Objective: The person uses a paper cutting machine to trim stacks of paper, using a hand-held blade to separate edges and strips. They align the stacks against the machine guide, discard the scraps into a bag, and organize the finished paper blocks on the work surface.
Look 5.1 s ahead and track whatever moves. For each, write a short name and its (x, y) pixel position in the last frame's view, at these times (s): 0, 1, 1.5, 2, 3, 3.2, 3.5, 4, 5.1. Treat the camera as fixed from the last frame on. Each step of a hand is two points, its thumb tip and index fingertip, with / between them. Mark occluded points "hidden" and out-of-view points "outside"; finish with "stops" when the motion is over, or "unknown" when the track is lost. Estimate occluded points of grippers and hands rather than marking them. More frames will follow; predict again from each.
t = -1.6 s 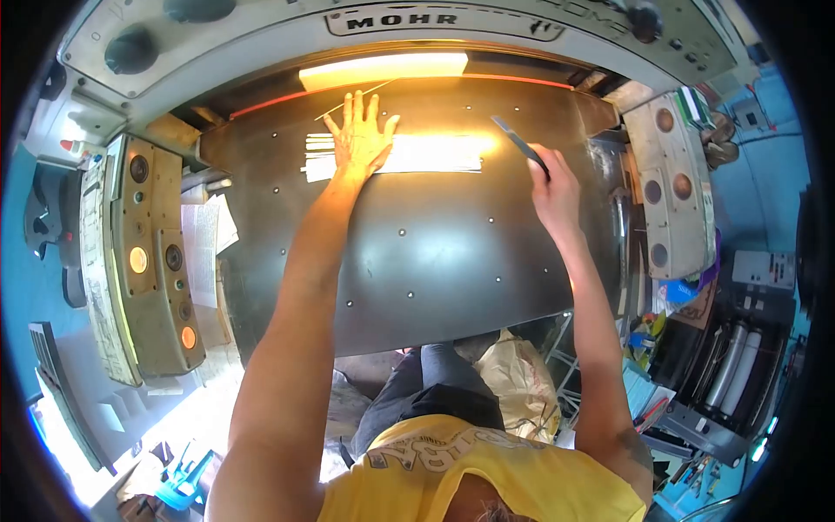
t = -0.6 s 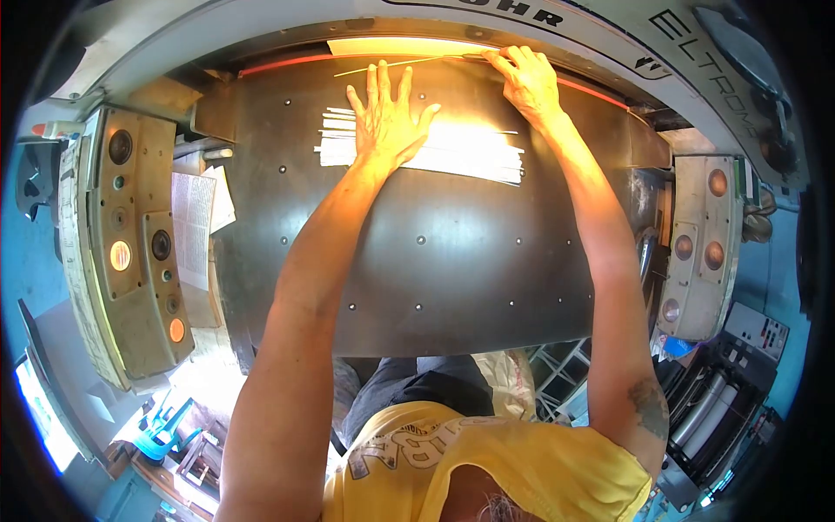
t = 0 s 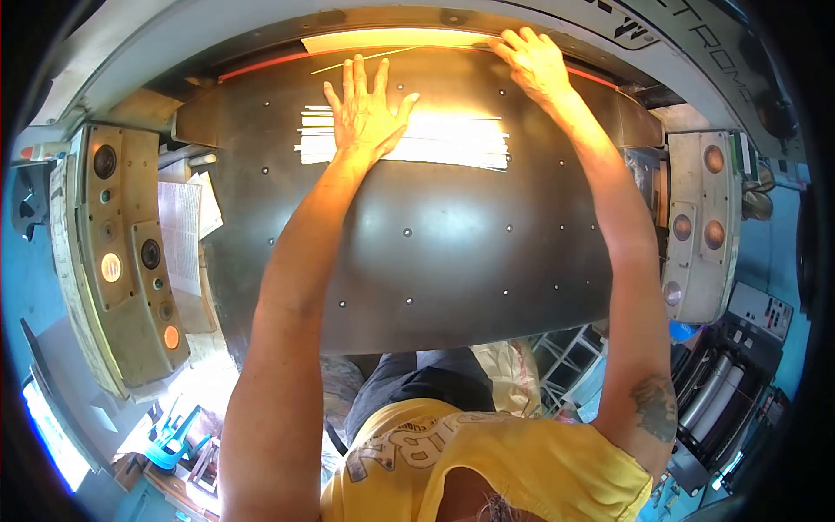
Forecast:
hand-held knife blade: (488, 47) (560, 184) (560, 184) (568, 189) (490, 459) (478, 465) (480, 480) (456, 485) (500, 495)
bundle of paper strips: (404, 138) (408, 145) (414, 228) (322, 244) (336, 232) (462, 315) (480, 452) (542, 405) (523, 414)
single thin paper strip: (369, 57) (458, 115) (457, 203) (376, 223) hidden hidden hidden hidden hidden
yellow scrap bag: (509, 375) (509, 375) (509, 375) (509, 375) (509, 375) (509, 375) (509, 375) (509, 375) (506, 400)
left hand: (414, 97)/(382, 59) (410, 96)/(385, 105) (394, 243)/(393, 230) (332, 267)/(316, 264) (315, 259)/(304, 241) (436, 338)/(444, 318) (481, 450)/(489, 442) (535, 402)/(533, 399) (524, 415)/(530, 406)
right hand: (515, 61)/(496, 42) (570, 207)/(574, 190) (571, 211)/(574, 192) (573, 207)/(579, 193) (485, 458)/(490, 455) (473, 463)/(475, 460) (483, 476)/(482, 473) (462, 482)/(460, 478) (506, 487)/(501, 487)

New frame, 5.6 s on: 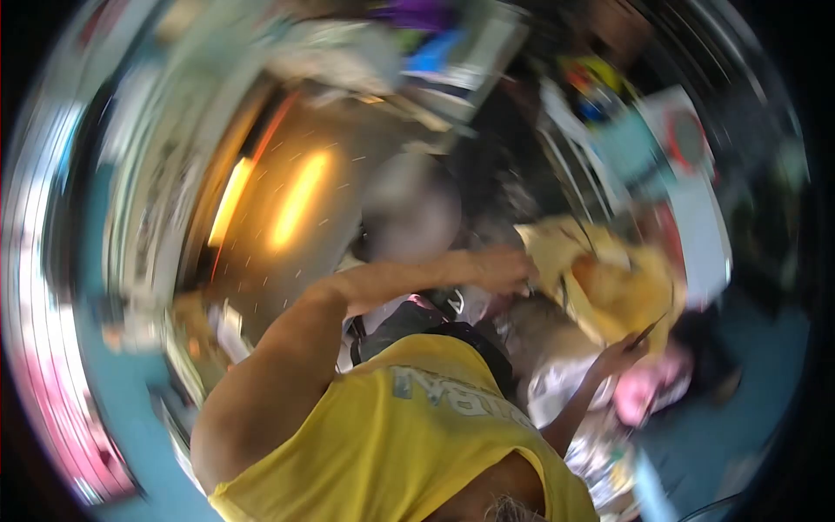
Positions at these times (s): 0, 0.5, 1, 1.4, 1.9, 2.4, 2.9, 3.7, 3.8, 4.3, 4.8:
hand-held knife blade: (646, 333) (314, 36) (282, 47) hidden hidden hidden hidden hidden hidden hidden hidden
large white paper stack: (231, 201) (231, 201) (231, 201) (233, 202) (234, 213) (285, 276) (289, 288) (267, 278) (268, 278) (268, 278) (244, 248)
left hand: (520, 294)/(531, 277) (289, 295)/(285, 286) (224, 262)/(229, 266) (212, 234)/(216, 239) (227, 254)/(231, 259) (283, 328)/(286, 332) (280, 336)/(280, 338) (286, 333)/(291, 338) (285, 333)/(288, 338) (295, 327)/(272, 318) (269, 291)/(245, 282)
right hand: (628, 331)/(640, 327) (321, 41)/(320, 33) (284, 53)/(278, 41) (241, 165)/(250, 156) (252, 185)/(255, 178) (309, 238)/(307, 227) (326, 262)/(323, 248) (279, 258)/(285, 249) (296, 288)/(295, 265) (307, 289)/(288, 272) (277, 256)/(262, 247)

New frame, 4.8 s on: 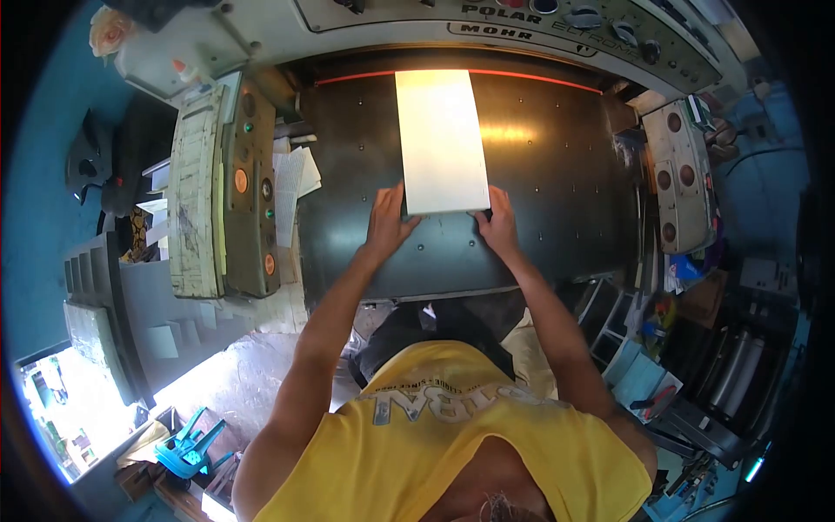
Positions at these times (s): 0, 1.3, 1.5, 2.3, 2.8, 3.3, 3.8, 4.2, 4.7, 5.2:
large white paper stack: (441, 140) (441, 87) (442, 89) (443, 85) (443, 87) (442, 87) (442, 88) stops
left hand: (417, 218)/(407, 179) (419, 127)/(410, 93) (428, 124)/(403, 88) (389, 88)/(394, 82) (466, 124)/(452, 127) (466, 120)/(450, 129) (466, 122)/(451, 132) (465, 127)/(450, 138) (464, 134)/(451, 145) (463, 137)/(451, 147)
right hand: (479, 211)/(482, 186) (478, 122)/(480, 99) (481, 119)/(493, 97) (487, 89)/(504, 93) (500, 300)/(501, 295) (535, 300)/(539, 277) (543, 305)/(539, 288) stops

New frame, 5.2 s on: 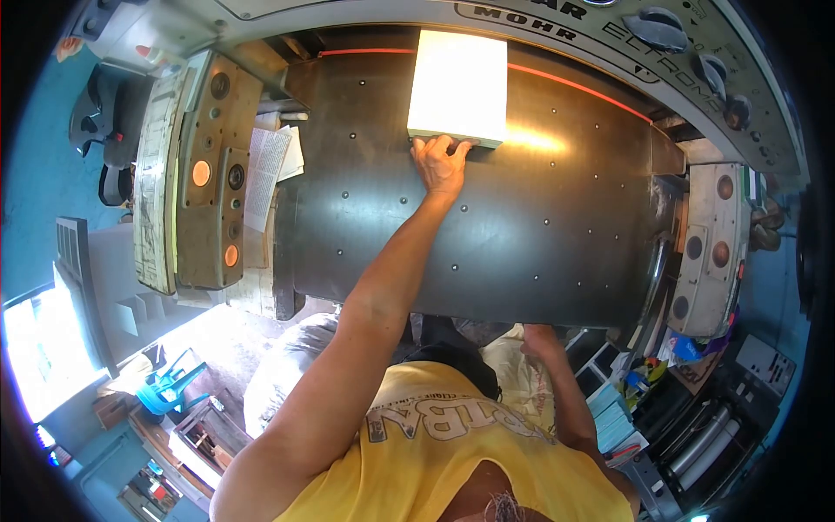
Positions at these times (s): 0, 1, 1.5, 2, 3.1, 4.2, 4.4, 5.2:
right hand: (524, 349)/(523, 317) (540, 262)/(566, 245) (541, 262)/(566, 244) (542, 261)/(566, 243) (539, 302)/(535, 298) (516, 309)/(528, 301) (536, 310)/(533, 303) (514, 299)/(537, 296)

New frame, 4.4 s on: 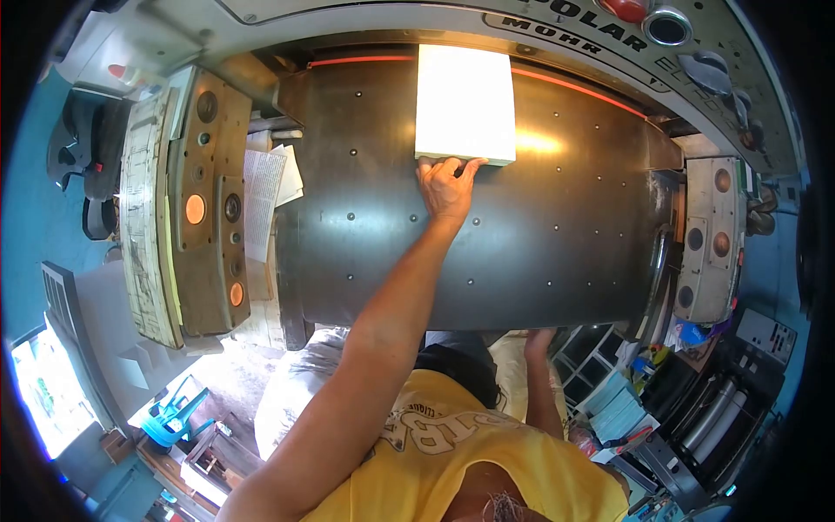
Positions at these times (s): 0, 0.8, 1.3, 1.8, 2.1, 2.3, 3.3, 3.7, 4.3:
right hand: (546, 312)/(542, 304) (525, 304)/(546, 298) (526, 309)/(544, 297) (558, 308)/(549, 302) (553, 301)/(544, 296) (551, 301)/(544, 299) (561, 317)/(548, 308) (567, 301)/(555, 286) (555, 312)/(544, 305)

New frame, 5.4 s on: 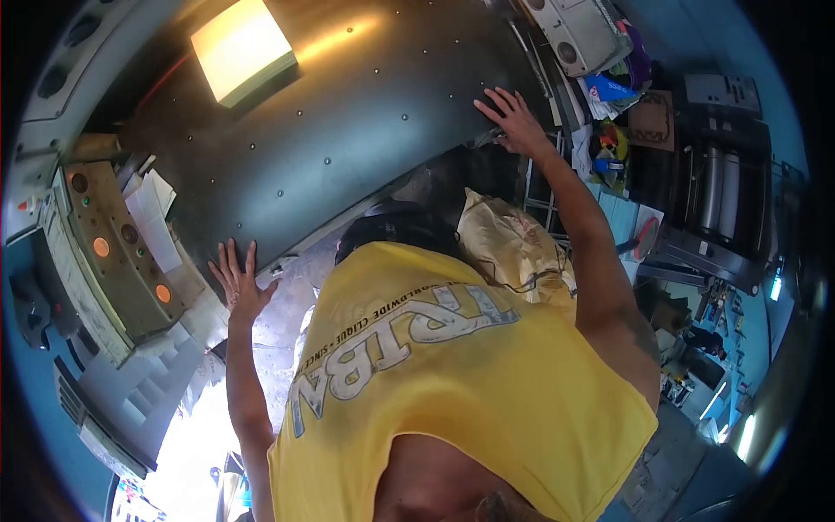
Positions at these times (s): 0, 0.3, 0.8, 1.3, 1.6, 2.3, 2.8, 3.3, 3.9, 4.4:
large white paper stack: (243, 50) (243, 50) (243, 50) (243, 50) (243, 50) (243, 50) (228, 71) (202, 116) stops
small white paper block: hidden hidden hidden hidden hidden (218, 14) (218, 14) (218, 14) (236, 5) (414, 31)
right hand: (502, 138)/(477, 101) (508, 136)/(479, 100) (506, 132)/(480, 101) (508, 132)/(481, 101) (508, 134)/(481, 102) (336, 55)/(349, 40) (259, 75)/(263, 63) (250, 14)/(267, 10) outside (447, 50)/(447, 49)

